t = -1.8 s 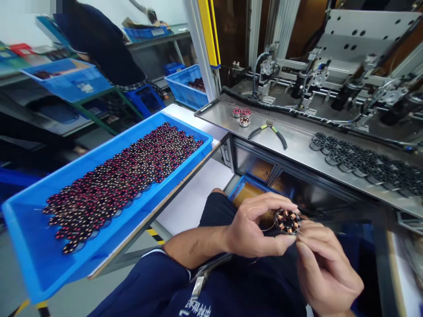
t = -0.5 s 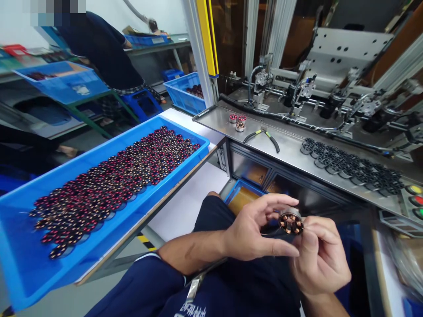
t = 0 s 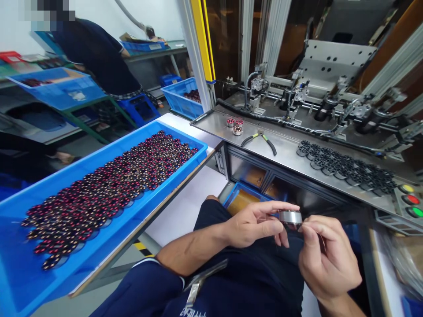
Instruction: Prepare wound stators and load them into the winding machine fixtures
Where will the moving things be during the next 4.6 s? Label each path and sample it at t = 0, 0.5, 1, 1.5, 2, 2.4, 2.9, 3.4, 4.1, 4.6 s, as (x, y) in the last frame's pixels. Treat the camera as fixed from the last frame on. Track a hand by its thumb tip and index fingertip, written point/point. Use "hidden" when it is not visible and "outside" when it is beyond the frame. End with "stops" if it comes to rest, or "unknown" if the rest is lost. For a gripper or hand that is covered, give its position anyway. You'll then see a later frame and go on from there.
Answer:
copper-wound stator: (290, 218) (292, 232) (292, 230) (292, 233) (291, 241) (295, 238) (290, 238) (289, 228) (291, 234) (295, 221)
left hand: (284, 231)/(300, 212) (282, 243)/(288, 220) (297, 267)/(291, 224) (292, 256)/(297, 223) (288, 244)/(299, 241) (296, 243)/(300, 236) (274, 221)/(289, 212) (276, 219)/(283, 211) (283, 202)/(308, 240) (300, 253)/(291, 206)
right hand: (304, 227)/(302, 228) (307, 238)/(305, 238) (304, 231)/(300, 236) (298, 225)/(293, 234) (307, 245)/(303, 247) (308, 251)/(311, 240) (308, 240)/(304, 241) (315, 236)/(309, 236) (316, 235)/(310, 238) (321, 224)/(317, 229)

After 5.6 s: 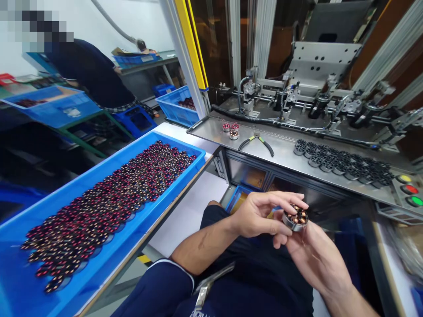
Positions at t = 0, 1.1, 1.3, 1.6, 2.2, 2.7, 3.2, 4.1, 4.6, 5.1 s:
copper-wound stator: (295, 217) (291, 222) (290, 223) (290, 236) (249, 223) (211, 185) (215, 196) (262, 210) stops
green and black wire cutters: (257, 141) (257, 141) (257, 141) (257, 141) (257, 141) (249, 140) (271, 147) (283, 242) (284, 241) (280, 239)
left hand: (292, 242)/(295, 209) (301, 242)/(302, 214) (293, 235)/(307, 223) (293, 250)/(311, 235) (253, 241)/(259, 217) (212, 186)/(218, 177) (217, 194)/(222, 187) (270, 224)/(268, 200) (264, 218)/(266, 201) (262, 217)/(266, 207)
right hand: (309, 223)/(282, 221) (316, 231)/(313, 242) unknown

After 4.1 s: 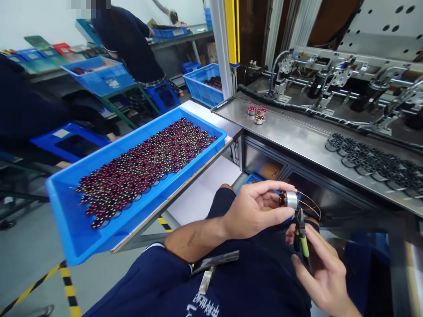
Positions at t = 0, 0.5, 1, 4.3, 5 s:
copper-wound stator: (288, 200) (285, 199) (286, 201) (257, 195) (165, 175)
green and black wire cutters: (301, 238) (301, 237) (298, 234) (307, 136) (297, 130)
left hand: (297, 216)/(297, 191) (291, 209)/(295, 192) (289, 207)/(295, 198) (260, 217)/(252, 179) (168, 180)/(169, 171)
right hand: (296, 251)/(300, 224) (297, 249)/(298, 222) (296, 247)/(298, 221) (304, 149)/(310, 134) unknown

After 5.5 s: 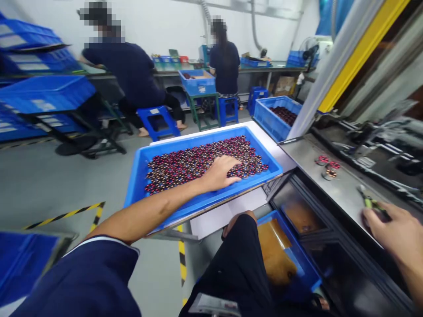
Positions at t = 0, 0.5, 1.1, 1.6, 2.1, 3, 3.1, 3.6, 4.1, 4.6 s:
green and black wire cutters: (372, 204) (373, 208) (393, 214) (394, 224) stops
red-wound stator: (322, 160) (322, 160) (328, 170) outside outside outside outside outside outside outside
left hand: (243, 179)/(245, 166) (370, 154)/(368, 145) (348, 188)/(347, 154) outside outside outside outside outside outside outside
right hand: (365, 210)/(370, 208) (370, 210)/(378, 209) (384, 210)/(392, 207) outside outside outside outside outside outside outside

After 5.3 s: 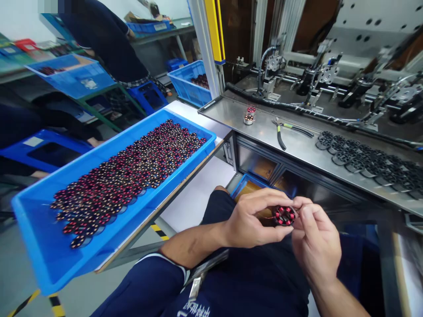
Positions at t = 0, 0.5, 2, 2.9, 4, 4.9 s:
red-wound stator: (285, 216) (286, 218) (294, 235) (299, 227) (303, 232) (305, 242)
left hand: (294, 231)/(298, 207) (298, 237)/(300, 208) (308, 272)/(311, 235) (293, 239)/(308, 226) (313, 267)/(300, 225) (304, 287)/(299, 221)
right hand: (304, 209)/(299, 214) (305, 221)/(304, 230) (305, 244)/(302, 257) (313, 235)/(311, 238) (319, 235)/(316, 241) (321, 244)/(319, 248)

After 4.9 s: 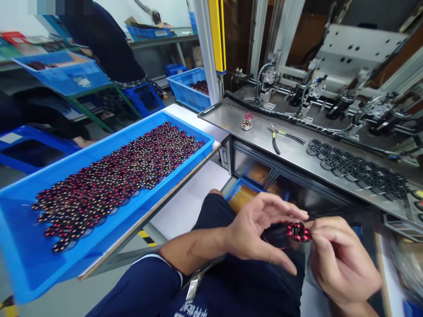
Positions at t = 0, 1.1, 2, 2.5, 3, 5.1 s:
red-wound stator: (298, 233) (296, 221) (303, 225) (305, 233) (303, 209) (299, 218)
left hand: (297, 269)/(293, 213) (289, 234)/(288, 199) (304, 221)/(320, 236) (306, 207)/(323, 258) (309, 229)/(299, 202) (297, 227)/(314, 217)
right hand: (311, 236)/(310, 238) (315, 230)/(315, 233) (328, 234)/(325, 237) (335, 236)/(331, 239) (331, 215)/(330, 224) (325, 240)/(324, 241)

